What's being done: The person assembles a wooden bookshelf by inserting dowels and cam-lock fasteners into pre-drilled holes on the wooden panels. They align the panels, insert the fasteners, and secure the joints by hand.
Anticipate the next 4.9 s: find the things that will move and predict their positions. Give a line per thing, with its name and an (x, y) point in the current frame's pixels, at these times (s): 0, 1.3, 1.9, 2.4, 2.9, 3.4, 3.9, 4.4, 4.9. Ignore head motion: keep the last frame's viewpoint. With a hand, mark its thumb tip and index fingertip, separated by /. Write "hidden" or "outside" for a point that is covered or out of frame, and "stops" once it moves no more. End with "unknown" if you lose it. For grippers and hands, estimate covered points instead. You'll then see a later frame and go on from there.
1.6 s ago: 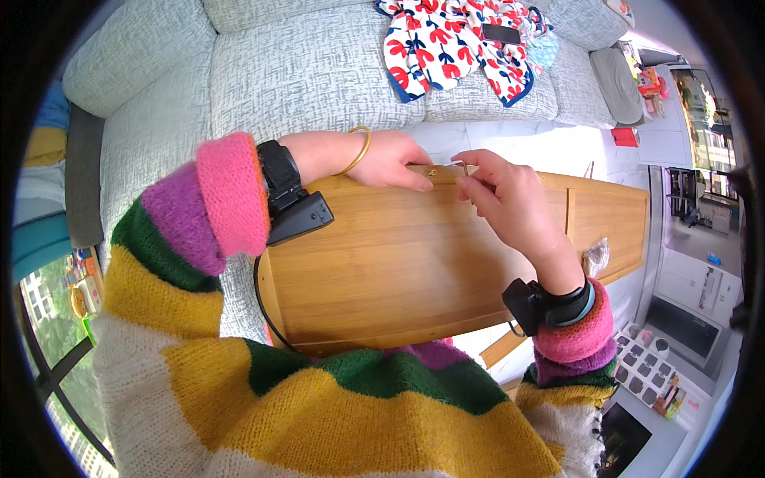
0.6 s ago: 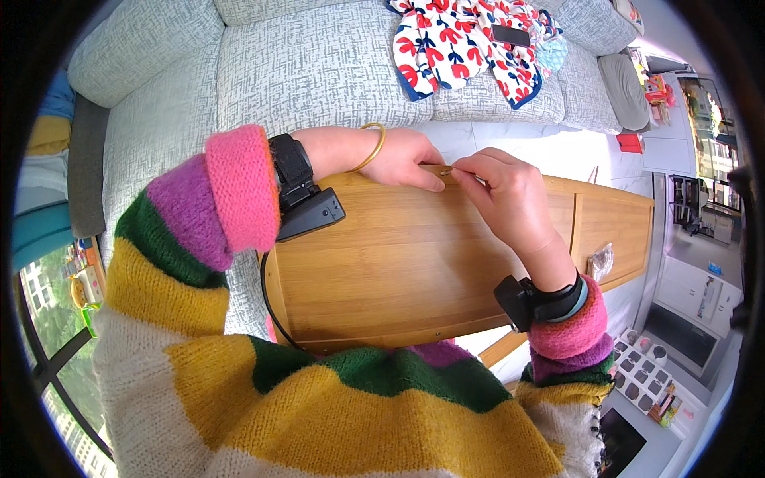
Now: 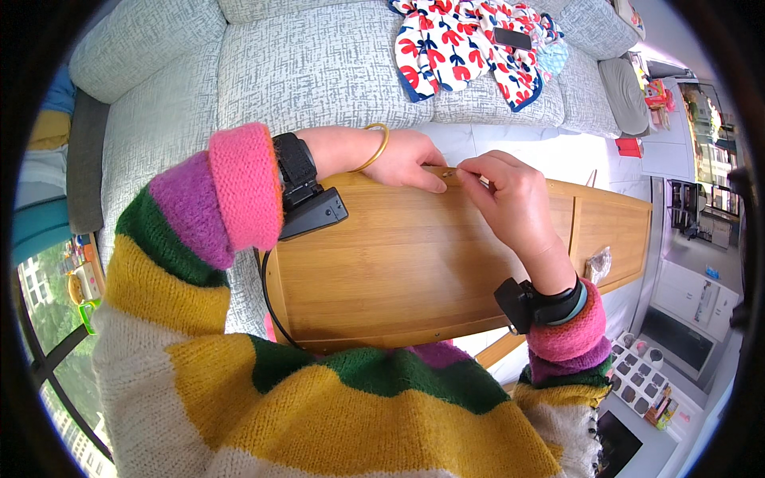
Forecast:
metal hex key: (454, 170) (450, 170) (452, 170) (452, 170) (457, 172) (454, 176) (455, 173) (439, 195) (448, 141)
right hand: (467, 176)/(469, 173) (466, 177)/(465, 171) (465, 174)/(464, 167) (470, 179)/(467, 172) (471, 181)/(470, 175) (474, 191)/(469, 183) (469, 175)/(472, 174) (453, 192)/(457, 174) (448, 153)/(448, 122)

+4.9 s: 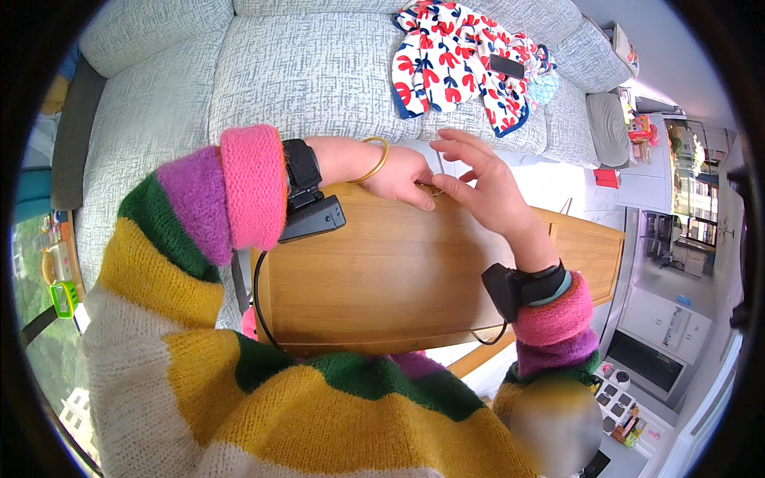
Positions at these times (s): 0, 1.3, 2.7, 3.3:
metal hex key: (440, 163) (459, 182) hidden (437, 212)
right hand: (440, 174)/(442, 144) (476, 183)/(478, 177) (407, 175)/(418, 173) (447, 248)/(450, 246)

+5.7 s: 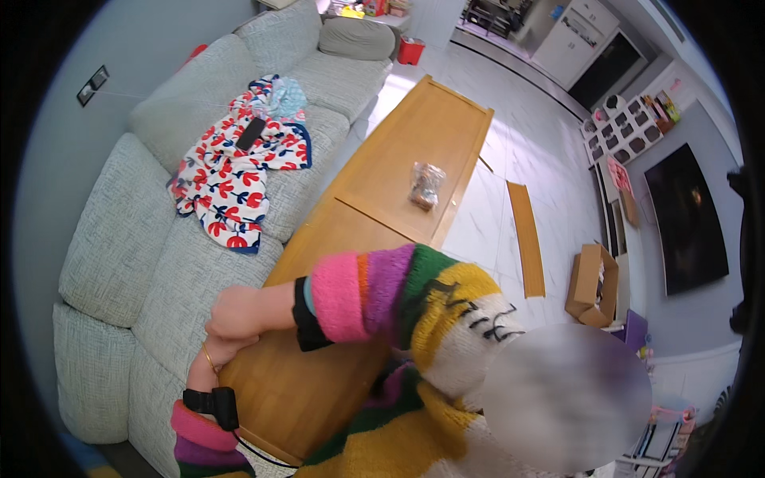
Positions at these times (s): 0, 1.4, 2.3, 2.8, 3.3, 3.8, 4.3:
metal hex key: hidden hidden hidden (264, 291) (279, 305) (272, 298) (266, 291)
left hand: (249, 337)/(251, 319) (275, 336)/(271, 306) (278, 329)/(279, 301) (278, 328)/(276, 299) (279, 328)/(278, 299) (279, 335)/(281, 312) (280, 337)/(279, 299)
right hand: (227, 331)/(225, 325) (236, 314)/(237, 301) (282, 328)/(274, 314) (240, 284)/(241, 275) (298, 307)/(297, 299) (263, 333)/(247, 317) (254, 279)/(257, 272)

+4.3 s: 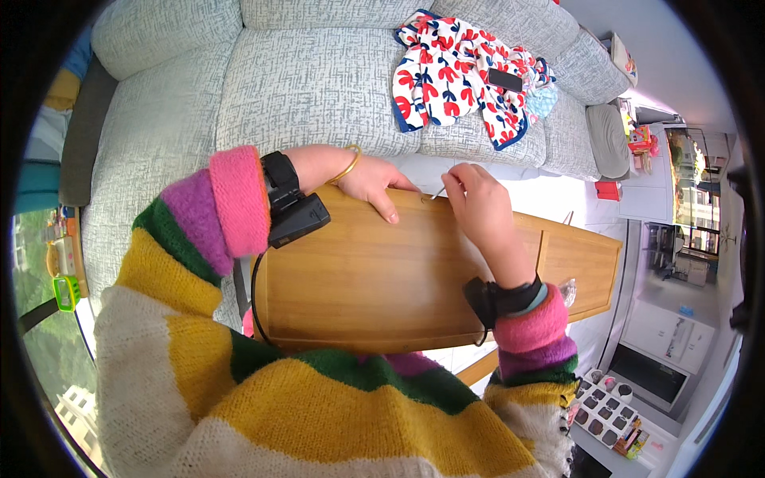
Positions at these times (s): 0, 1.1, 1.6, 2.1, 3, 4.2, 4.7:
left hand: (390, 224)/(417, 200) (389, 226)/(408, 207) (386, 227)/(408, 201) (387, 226)/(406, 202) (393, 221)/(429, 193) (394, 212)/(429, 188) (376, 195)/(418, 167)
right hand: (449, 176)/(455, 176) (409, 221)/(419, 203) (410, 163)/(421, 158) (434, 196)/(427, 179) (432, 199)/(454, 191) (427, 189)/(441, 190) (598, 268)/(589, 264)

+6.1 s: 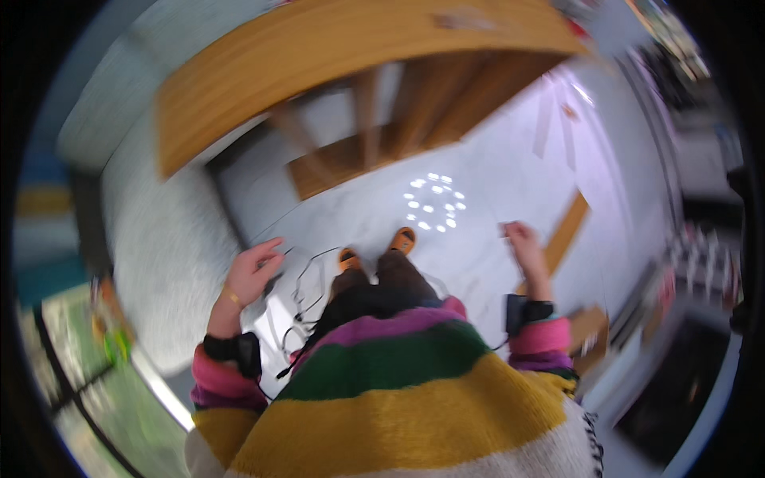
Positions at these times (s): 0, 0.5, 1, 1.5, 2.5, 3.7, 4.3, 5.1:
wooden shelf panel: (562, 239) (562, 239) (562, 239) (553, 254) (626, 266) (343, 325) (293, 296) (258, 208)
left hand: (279, 263)/(281, 244) (528, 248)/(529, 239) (546, 280)/(543, 278) (530, 268)/(528, 268) (597, 297)/(606, 286) (324, 398)/(320, 399) (255, 338)/(252, 328) (185, 187)/(197, 173)
right hand: (507, 223)/(506, 233) (550, 327)/(544, 331) (529, 321)/(526, 323) (523, 300)/(524, 309) (613, 302)/(615, 307) (427, 356)/(409, 345) (349, 298)/(328, 290) (253, 259)/(245, 237)

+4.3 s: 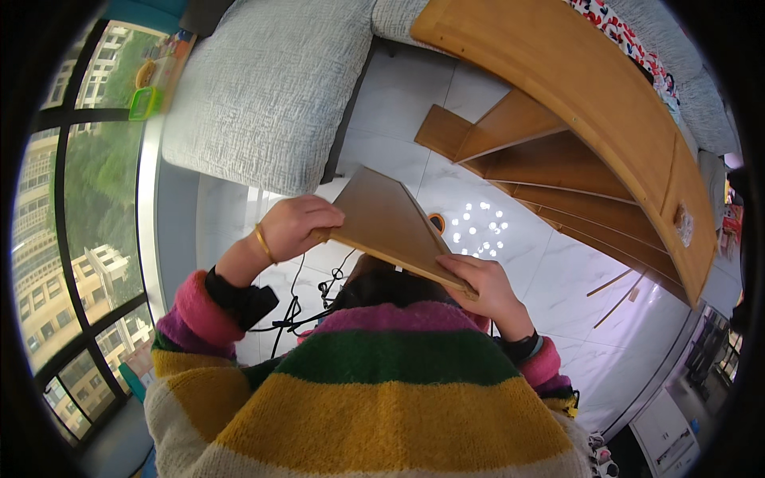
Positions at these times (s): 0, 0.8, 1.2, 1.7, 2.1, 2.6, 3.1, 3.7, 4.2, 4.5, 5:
wooden shelf panel: (392, 225) (422, 113) (441, 106) (442, 82) (446, 87) (444, 99) (453, 90) (462, 76) (464, 85) (464, 87) (461, 78)
left hand: (328, 231)/(336, 221) (411, 36)/(422, 37) outside/(473, 11) outside outside outside outside outside outside stops
right hand: (449, 282)/(442, 259) (401, 162)/(419, 138) (416, 119)/(432, 102) (429, 82)/(443, 77) (444, 97)/(454, 102) (419, 117)/(428, 125) (429, 116)/(429, 131) (445, 86)/(461, 86) (441, 96)/(458, 97) (454, 104)/(466, 108) (453, 90)/(460, 100)

